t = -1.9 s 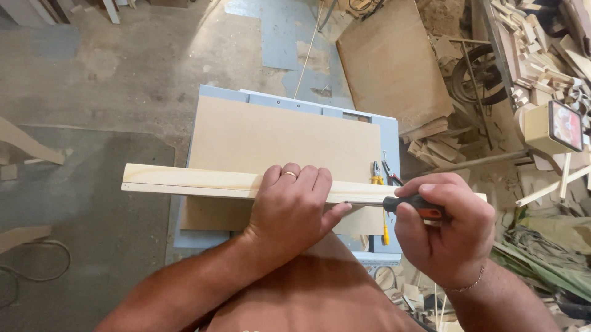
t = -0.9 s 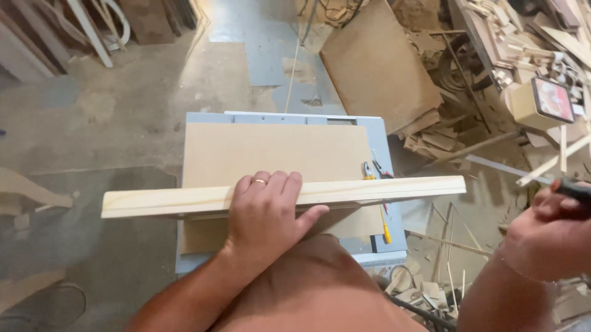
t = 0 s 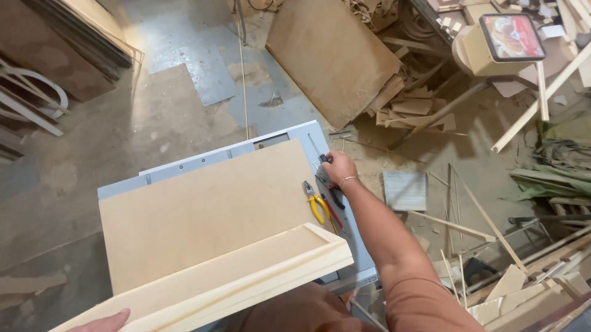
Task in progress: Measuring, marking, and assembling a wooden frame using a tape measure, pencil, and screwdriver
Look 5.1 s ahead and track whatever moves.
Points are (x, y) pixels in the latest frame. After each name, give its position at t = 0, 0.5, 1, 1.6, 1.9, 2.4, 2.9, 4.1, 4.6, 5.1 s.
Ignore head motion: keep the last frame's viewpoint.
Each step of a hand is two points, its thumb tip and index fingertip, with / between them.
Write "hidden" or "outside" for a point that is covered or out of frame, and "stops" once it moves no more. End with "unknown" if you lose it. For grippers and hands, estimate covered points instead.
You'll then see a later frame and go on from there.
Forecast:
wooden frame with panel: (217, 284) (206, 288) (195, 291) (193, 286) (195, 290) (190, 291) (159, 314) (163, 319) (174, 307) (185, 299)
right hand: (323, 163)/(326, 158) (320, 160)/(326, 156) (342, 185)/(346, 185) (343, 216)/(351, 218) (342, 216)/(350, 218) (351, 215)/(351, 220) (358, 179)/(361, 181) (323, 147)/(324, 148) (313, 171)/(311, 163) (299, 147)/(300, 140)

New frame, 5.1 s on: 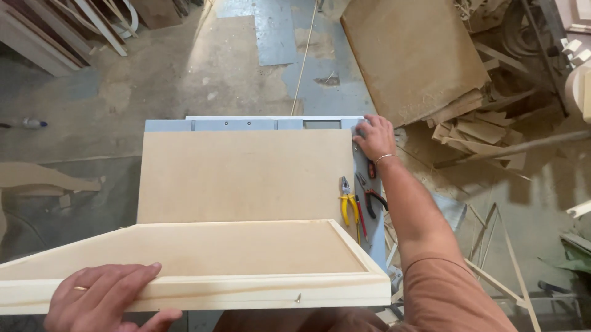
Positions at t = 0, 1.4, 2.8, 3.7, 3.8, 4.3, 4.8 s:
wooden frame with panel: (208, 267) (152, 303) (114, 323) (114, 297) (106, 301) (117, 292) (119, 289)
small brass hook latch: hidden (305, 261) (134, 311) (148, 293) (140, 303) (138, 307) (140, 299)
small metal screw: (298, 299) (298, 299) (294, 308) (207, 309) (197, 309) (149, 309) hidden
left hand: (181, 303)/(152, 265) (160, 326)/(149, 270) (142, 312)/(123, 299) (133, 291)/(131, 295) (124, 296)/(126, 300) (137, 292)/(132, 294) (141, 292)/(136, 290)
right hand: (354, 139)/(358, 131) (315, 250)/(313, 243) (284, 321)/(293, 309) (218, 311)/(211, 312) (182, 313)/(175, 313) (144, 313)/(138, 316) (144, 310)/(141, 308)

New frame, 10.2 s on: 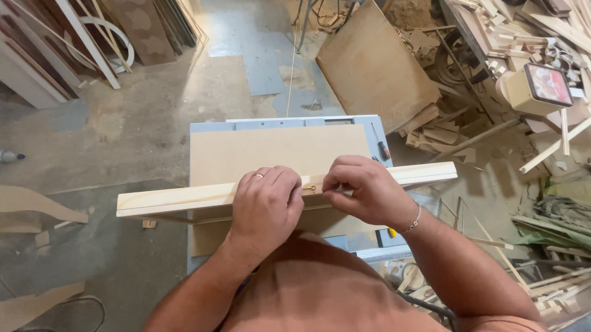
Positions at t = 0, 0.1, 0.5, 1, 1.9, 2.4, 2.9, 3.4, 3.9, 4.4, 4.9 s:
wooden frame with panel: (289, 196) (289, 196) (287, 198) (291, 197) (320, 194) (320, 179) (304, 187) (286, 192) (279, 196) (276, 198) (276, 200)
yellow screwdriver: (392, 232) (392, 232) (392, 232) (392, 232) (392, 232) (390, 221) (448, 213) (479, 206) (389, 161) (353, 147) (349, 150)
small brass hook latch: (309, 188) (309, 188) (308, 193) (302, 189) (298, 190) (300, 176) (303, 181) (300, 185) (299, 188) stops
small metal screw: hidden hidden hidden (302, 185) (289, 180) (291, 167) hidden hidden hidden hidden hidden
left hand: (298, 189)/(294, 192) (299, 190)/(295, 190) (298, 193)/(294, 194) (295, 191)/(296, 187) (288, 180)/(289, 178) (292, 168)/(293, 166) (293, 173)/(294, 176) (288, 179)/(289, 183) (287, 179)/(288, 185) (287, 184)/(287, 189) (286, 188)/(287, 192)
right hand: (328, 190)/(328, 192) (329, 190)/(328, 191) (324, 191)/(325, 192) (309, 184)/(311, 186) (479, 158)/(474, 162) (386, 230)/(391, 227) (454, 214)/(454, 210) (477, 215)/(471, 224) (381, 165)/(370, 174) (346, 146)/(344, 160) (344, 148)/(343, 162)

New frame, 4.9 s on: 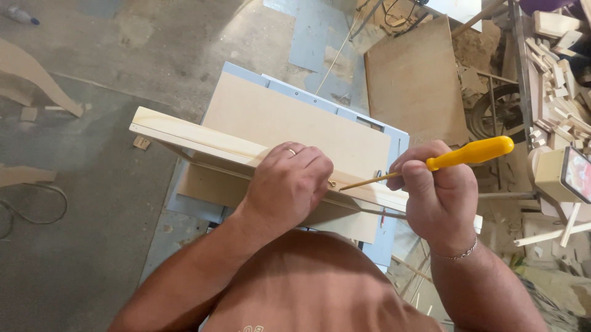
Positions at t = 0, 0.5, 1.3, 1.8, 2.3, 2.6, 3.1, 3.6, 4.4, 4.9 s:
wooden frame with panel: (305, 181) (304, 181) (303, 180) (305, 178) (305, 175) (305, 176) (318, 176) (337, 174) (342, 178) (335, 182)
yellow screwdriver: (430, 164) (428, 165) (402, 184) (423, 173) (421, 144) (418, 163) outside (440, 240) (392, 223) (369, 221)
small brass hook latch: (331, 183) (331, 183) (332, 184) (332, 182) (333, 177) (333, 178) (337, 177) stops
left hand: (320, 172)/(320, 176) (319, 172)/(318, 177) (318, 173)/(320, 173) (324, 174)/(319, 173) (329, 171)/(322, 169) (332, 169)/(321, 169) (324, 164)/(324, 170) (336, 161)/(335, 165) (339, 167)/(336, 171) (335, 168)/(333, 170)
right hand: (412, 159)/(397, 172) (411, 159)/(398, 172) (382, 178)/(385, 192) (406, 168)/(370, 188) (415, 153)/(379, 181) (408, 168)/(371, 195) (524, 287)/(465, 256) (423, 244)/(408, 258) (373, 224)/(373, 232) (462, 226)/(460, 228)

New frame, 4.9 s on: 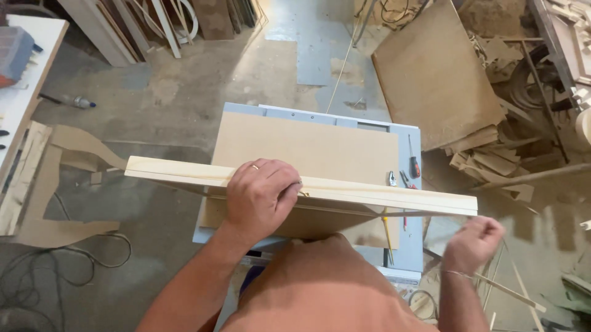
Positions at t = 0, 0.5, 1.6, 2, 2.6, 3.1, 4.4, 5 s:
wooden frame with panel: (300, 196) (284, 193) (270, 191) (268, 191) (269, 192) (269, 192) (274, 195) (312, 214)
small brass hook latch: (304, 194) (305, 198) (302, 196) (303, 195) (302, 197) (302, 197) (299, 201) (282, 222)
black and red needle-nose pliers: (406, 182) (406, 182) (406, 182) (406, 182) (406, 182) (406, 182) (406, 182) (415, 191)
left hand: (298, 184)/(296, 186) (294, 186)/(295, 190) (294, 181)/(287, 188) (295, 180)/(287, 186) (294, 183)/(287, 190) (295, 182)/(289, 188) (293, 186)/(287, 194) (276, 207)/(274, 206)
right hand: (482, 218)/(479, 220) (310, 183)/(308, 179) (315, 195)/(314, 198) (311, 196)/(313, 195) (312, 194)/(318, 196) (310, 196)/(312, 197) (399, 153)/(394, 146) (427, 199)/(426, 198)

